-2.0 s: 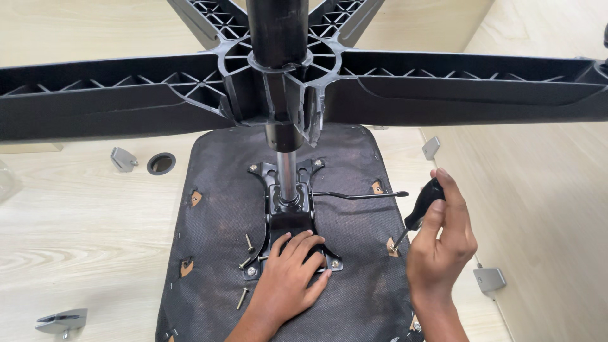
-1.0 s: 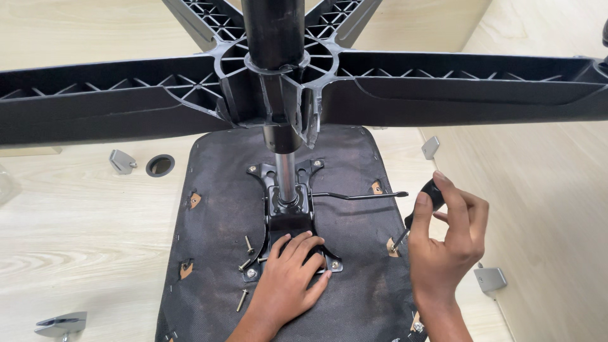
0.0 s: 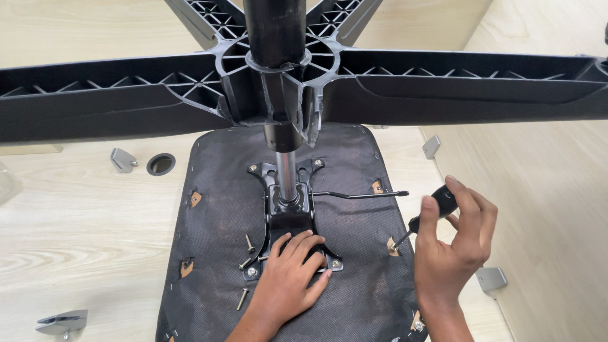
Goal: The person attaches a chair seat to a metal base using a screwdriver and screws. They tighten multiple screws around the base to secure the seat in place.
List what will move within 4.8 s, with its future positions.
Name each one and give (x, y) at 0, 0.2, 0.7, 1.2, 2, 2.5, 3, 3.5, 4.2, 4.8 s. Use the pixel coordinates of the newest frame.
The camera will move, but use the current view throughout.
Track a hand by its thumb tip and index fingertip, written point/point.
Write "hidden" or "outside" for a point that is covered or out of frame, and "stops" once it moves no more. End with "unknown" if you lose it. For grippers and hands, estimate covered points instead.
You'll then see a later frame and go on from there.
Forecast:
right hand: (436, 197)/(448, 178) (440, 198)/(444, 175) (440, 195)/(439, 176) (427, 193)/(434, 178) (446, 202)/(438, 175) (428, 196)/(431, 175) (431, 196)/(434, 172) (432, 192)/(436, 173) (423, 190)/(426, 173) (422, 186)/(426, 174)

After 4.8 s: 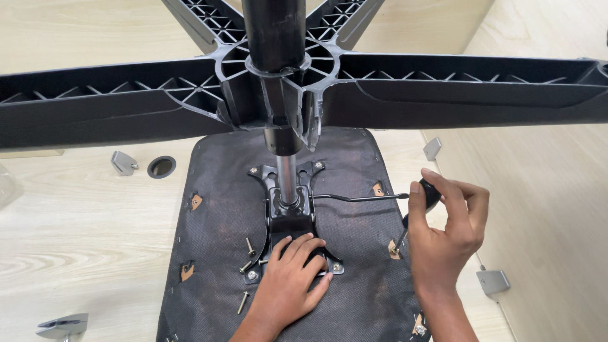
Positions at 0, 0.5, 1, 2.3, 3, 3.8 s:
right hand: (422, 189)/(426, 177) (425, 190)/(430, 173) (429, 192)/(432, 180) (427, 191)/(431, 177) (425, 188)/(431, 176) (432, 198)/(438, 179)

